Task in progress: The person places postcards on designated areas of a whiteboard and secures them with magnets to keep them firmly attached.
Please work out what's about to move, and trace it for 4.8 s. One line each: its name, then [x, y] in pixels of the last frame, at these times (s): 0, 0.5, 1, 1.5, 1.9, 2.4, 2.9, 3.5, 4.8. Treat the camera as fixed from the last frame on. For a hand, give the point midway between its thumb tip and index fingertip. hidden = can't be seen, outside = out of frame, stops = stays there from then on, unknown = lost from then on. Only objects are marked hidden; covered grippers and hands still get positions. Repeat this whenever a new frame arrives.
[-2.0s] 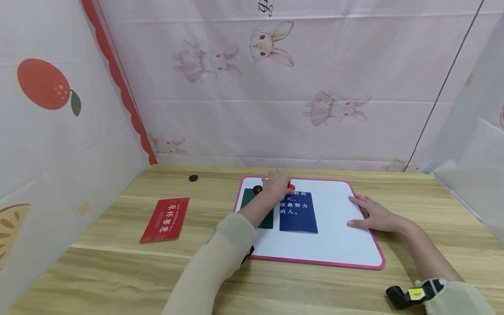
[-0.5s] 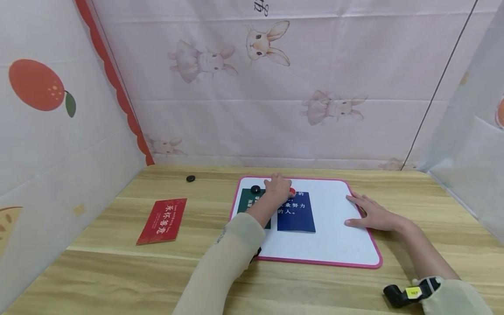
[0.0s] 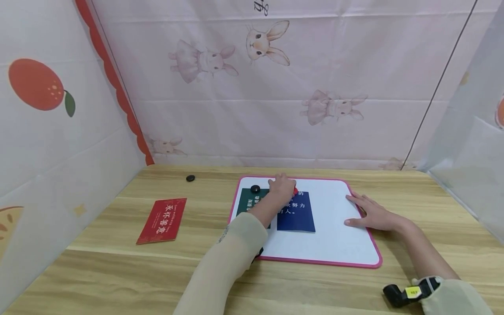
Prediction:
left hand: [290, 190] [290, 191] [288, 189] [279, 182] [270, 180] [254, 178] [236, 180] [206, 188] [162, 209]

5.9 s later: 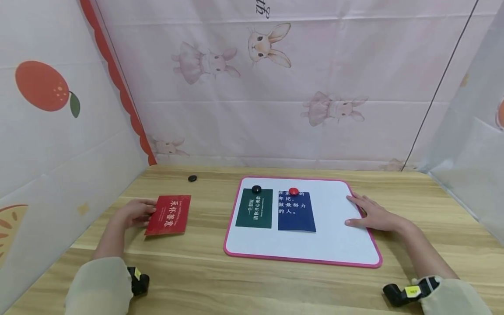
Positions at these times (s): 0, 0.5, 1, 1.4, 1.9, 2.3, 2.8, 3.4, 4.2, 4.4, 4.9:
red postcard: [169, 214] [179, 208] [188, 204] [197, 200] [208, 196] [214, 194] [228, 190] [245, 185] [262, 184] [265, 184] [278, 187]
left hand: [152, 207] [163, 202] [171, 197] [179, 191] [190, 186] [196, 184] [209, 181] [226, 175] [242, 173] [246, 173] [258, 176]

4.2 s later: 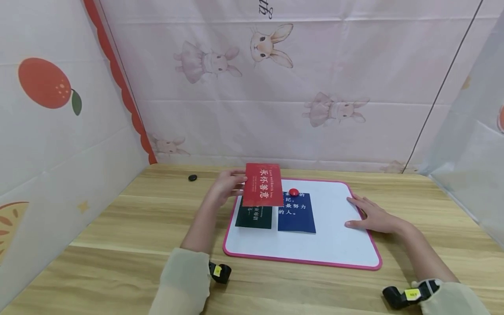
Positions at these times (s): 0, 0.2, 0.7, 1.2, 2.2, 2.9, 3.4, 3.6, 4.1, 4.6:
red postcard: [263, 185] [266, 185] [279, 188] [291, 191] [308, 198] [313, 200] [319, 202] [322, 201] [327, 201] [329, 204]
left hand: [243, 173] [246, 173] [259, 176] [271, 178] [288, 184] [293, 186] [298, 187] [301, 188] [305, 189] [308, 191]

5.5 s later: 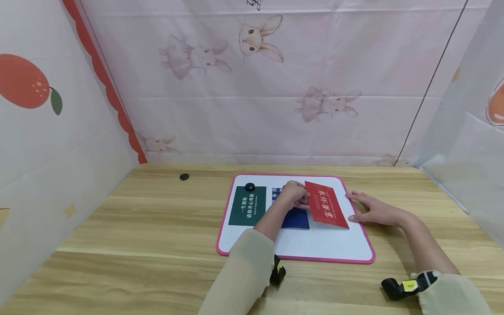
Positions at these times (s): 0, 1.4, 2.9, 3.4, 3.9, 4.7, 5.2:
left hand: [304, 191] [305, 198] [301, 182] [264, 165] [222, 164] [184, 178] [178, 179]

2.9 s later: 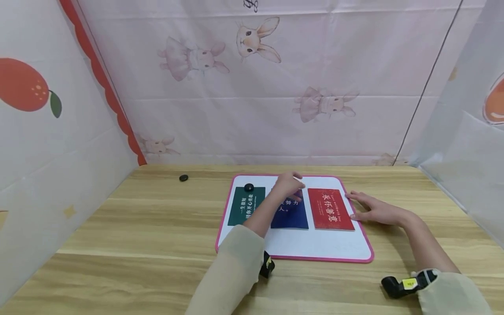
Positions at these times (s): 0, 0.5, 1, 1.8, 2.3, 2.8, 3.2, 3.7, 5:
black round magnet: [184, 178] [184, 178] [184, 178] [184, 178] [183, 177] [183, 177] [184, 177] [184, 178] [194, 175]
left hand: [300, 182] [263, 166] [221, 165] [183, 179] [178, 180] [178, 178] [180, 178] [182, 179] [192, 175]

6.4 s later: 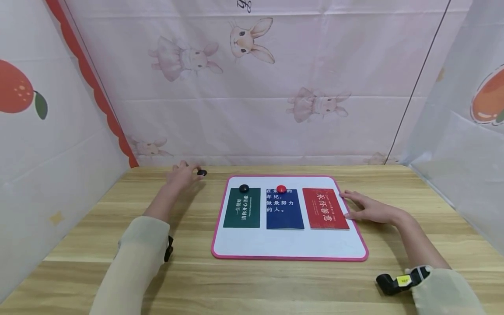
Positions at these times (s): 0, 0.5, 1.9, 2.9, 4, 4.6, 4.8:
black round magnet: [202, 172] [206, 171] [228, 170] [247, 172] [266, 173] [276, 174] [279, 173]
left hand: [199, 173] [203, 172] [225, 172] [244, 172] [262, 174] [273, 175] [276, 174]

